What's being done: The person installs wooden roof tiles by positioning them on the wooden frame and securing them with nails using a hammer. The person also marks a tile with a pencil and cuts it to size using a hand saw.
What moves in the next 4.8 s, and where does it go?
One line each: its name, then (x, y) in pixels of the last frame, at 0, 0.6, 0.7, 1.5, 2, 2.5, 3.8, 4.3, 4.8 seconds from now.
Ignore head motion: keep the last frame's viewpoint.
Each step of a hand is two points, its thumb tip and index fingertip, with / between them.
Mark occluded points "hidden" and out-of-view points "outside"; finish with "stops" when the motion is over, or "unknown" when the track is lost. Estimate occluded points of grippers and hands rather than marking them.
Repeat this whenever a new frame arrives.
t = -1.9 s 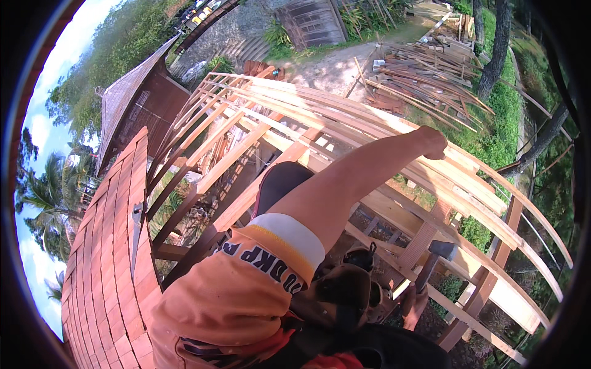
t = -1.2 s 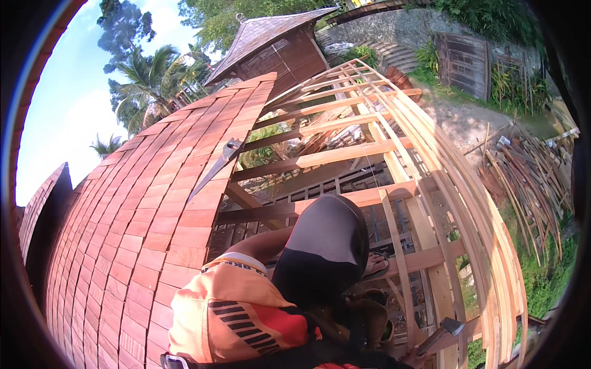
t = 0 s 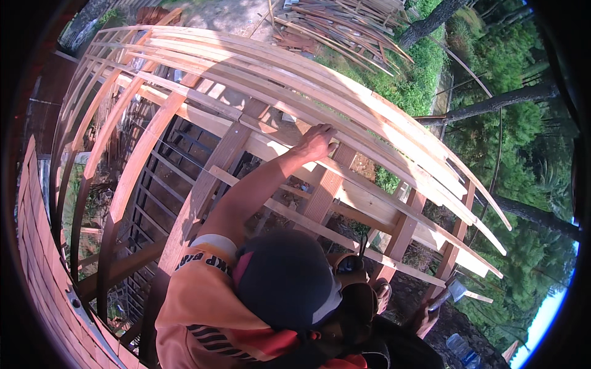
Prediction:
hatchet-style hammer with wooden handle: (444, 297) (434, 296) (442, 292) (460, 220) (427, 244) (268, 152) (251, 145) (250, 141) (236, 137)
long thin wooden batten: (369, 186) (374, 191) (370, 187) (347, 162) (321, 177) (264, 155) stops
left hand: (336, 145)/(334, 131) (326, 141)/(325, 131) (326, 141)/(326, 131) (295, 141)/(296, 135) (273, 167)/(276, 157) (143, 123)/(142, 102) (170, 235)/(173, 245) (172, 236)/(173, 244) (121, 264)/(110, 254)
right hand: (427, 303)/(427, 304) (412, 305)/(416, 306) (423, 303)/(427, 302) (451, 241)/(455, 221) (419, 263)/(427, 251) (263, 179)/(269, 164) (249, 161)/(255, 151) (240, 152)/(246, 142) (224, 150)/(240, 139)

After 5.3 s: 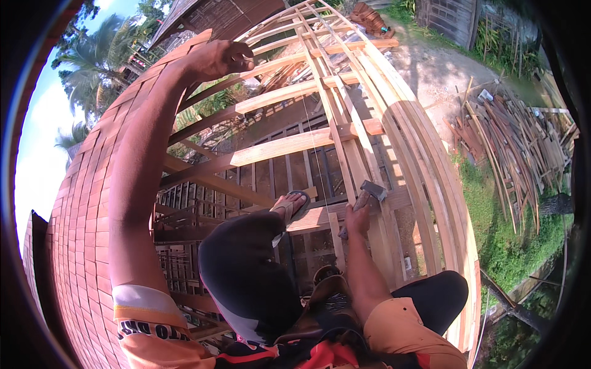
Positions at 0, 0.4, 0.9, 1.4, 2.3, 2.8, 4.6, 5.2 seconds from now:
hatchet-style hammer with wooden handle: (363, 201) (373, 200) (376, 206) (370, 200) (360, 197) (383, 207) (366, 228) (356, 227)
long thin wooden batten: (323, 92) (333, 115) (342, 120) (338, 110) (328, 122) (321, 127) (322, 134) (321, 134)
left hand: (254, 64)/(249, 56) (314, 114)/(315, 105) (331, 150)/(346, 138) (339, 147)/(346, 140) (323, 140)/(330, 134) (325, 134)/(321, 128) stops
right hand: (349, 203)/(364, 206) (359, 202)/(380, 198) (358, 212)/(378, 203) (354, 207)/(375, 197) (345, 200)/(354, 201) (373, 214)/(386, 206) (359, 228)/(367, 234) (349, 225)/(357, 228)

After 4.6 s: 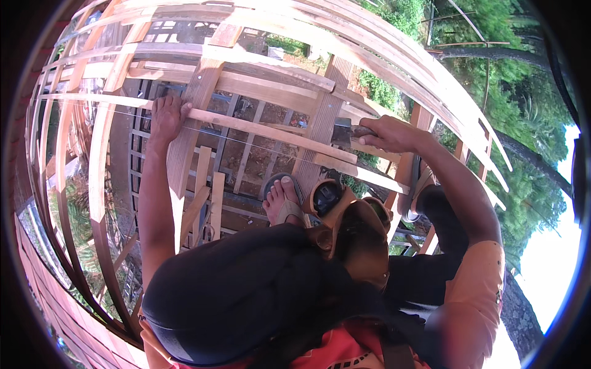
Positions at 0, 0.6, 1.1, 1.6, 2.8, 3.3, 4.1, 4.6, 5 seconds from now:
hatchet-style hammer with wooden handle: (360, 132) (346, 139) (367, 96) (331, 114) (261, 86) (265, 94) stops
red pencil: hidden hidden hidden hidden hidden hidden (330, 79) (346, 137) (352, 147)
long thin wooden batten: (171, 108) (171, 108) (173, 108) (175, 108) (167, 100) (168, 113) (164, 104) (191, 111) (192, 109)
left hand: (189, 104)/(180, 101) (189, 104)/(180, 105) (188, 104)/(181, 102) (215, 110)/(207, 92) (240, 119)/(229, 95) (272, 136)/(262, 115) (276, 132)/(268, 117) (266, 138)/(262, 123) (265, 138)/(257, 127)
right hand: (361, 141)/(368, 135) (345, 148)/(349, 141) (367, 103)/(372, 99) (339, 123)/(335, 106) (277, 101)/(269, 85) unknown

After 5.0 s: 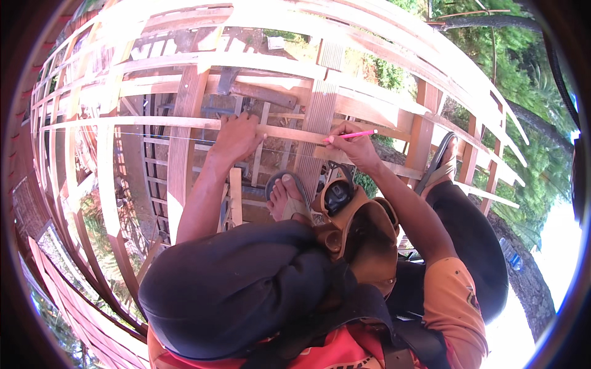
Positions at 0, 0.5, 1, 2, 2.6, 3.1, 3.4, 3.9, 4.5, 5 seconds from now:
hand saw: outside outside outside outside outside outside outside outside (357, 318) outside
red pencil: (354, 135) (347, 138) (388, 116) hidden hidden hidden hidden hidden hidden hidden
long thin wooden batten: (180, 122) (179, 124) (172, 123) (158, 128) (154, 135) stops
left hand: (261, 136)/(252, 126) (263, 137)/(251, 126) (268, 136)/(256, 125) (284, 144)/(274, 129) (209, 350)/(194, 361) (241, 356)/outside (225, 353)/(211, 368) (245, 358)/(238, 361) unknown
right hand: (331, 137)/(331, 137) (322, 142)/(328, 143) (367, 107)/(366, 109) outside unknown

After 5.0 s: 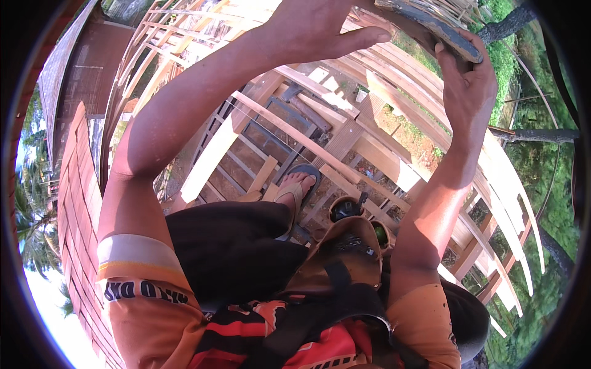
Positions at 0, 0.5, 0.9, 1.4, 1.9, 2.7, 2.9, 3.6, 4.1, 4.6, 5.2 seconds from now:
hand saw: (420, 26) (498, 53) (493, 77) (431, 92) (424, 91) (416, 112) (439, 77) (432, 116) (450, 96) (484, 81) (473, 98)
long thin wooden batten: (254, 106) (213, 81) (236, 61) outside (297, 4) outside (308, 5) outside outside outside (354, 0)
left hand: (381, 38)/outside (315, 161)/(301, 146) (366, 128)/(342, 123) (412, 34)/(391, 28) (426, 37)/(400, 43) (434, 30)/(399, 33) (442, 48)/(404, 46) (448, 44)/(409, 41) (461, 47)/(423, 46) (479, 49)/(449, 56) (449, 57)/(448, 48)
right hand: (442, 44)/(454, 33) (516, 130)/(526, 126) (500, 178)/(506, 174) (397, 145)/(417, 158) (389, 134)/(406, 143) (386, 150)/(398, 158) (415, 125)/(426, 140) (403, 147)/(411, 160) (421, 136)/(430, 146) (457, 111)/(464, 125) (449, 131)/(456, 140)

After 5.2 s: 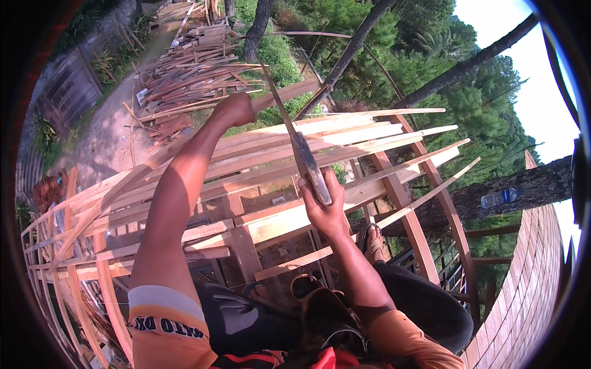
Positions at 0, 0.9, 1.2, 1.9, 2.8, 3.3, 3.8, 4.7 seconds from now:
hand saw: (295, 138) (309, 168) (287, 118) (301, 111) (292, 111) (296, 136) (316, 185) (314, 138)
long thin wooden batten: (166, 154) (157, 148) (164, 157) (171, 170) (166, 158) (158, 143) (164, 138) (178, 158)
left hand: (254, 119)/(247, 111) (247, 115)/(241, 111) (251, 120)/(244, 116) (261, 129)/(254, 124) (256, 122)/(246, 114) (244, 111)/(236, 104) (245, 109)/(236, 100) (265, 126)/(257, 118)
right hand: (304, 179)/(313, 178) (322, 209)/(331, 209) (305, 166)/(314, 170) (308, 162)/(316, 164) (304, 159)/(314, 162) (308, 185)/(317, 186) (320, 215)/(327, 212) (325, 194)/(332, 193)

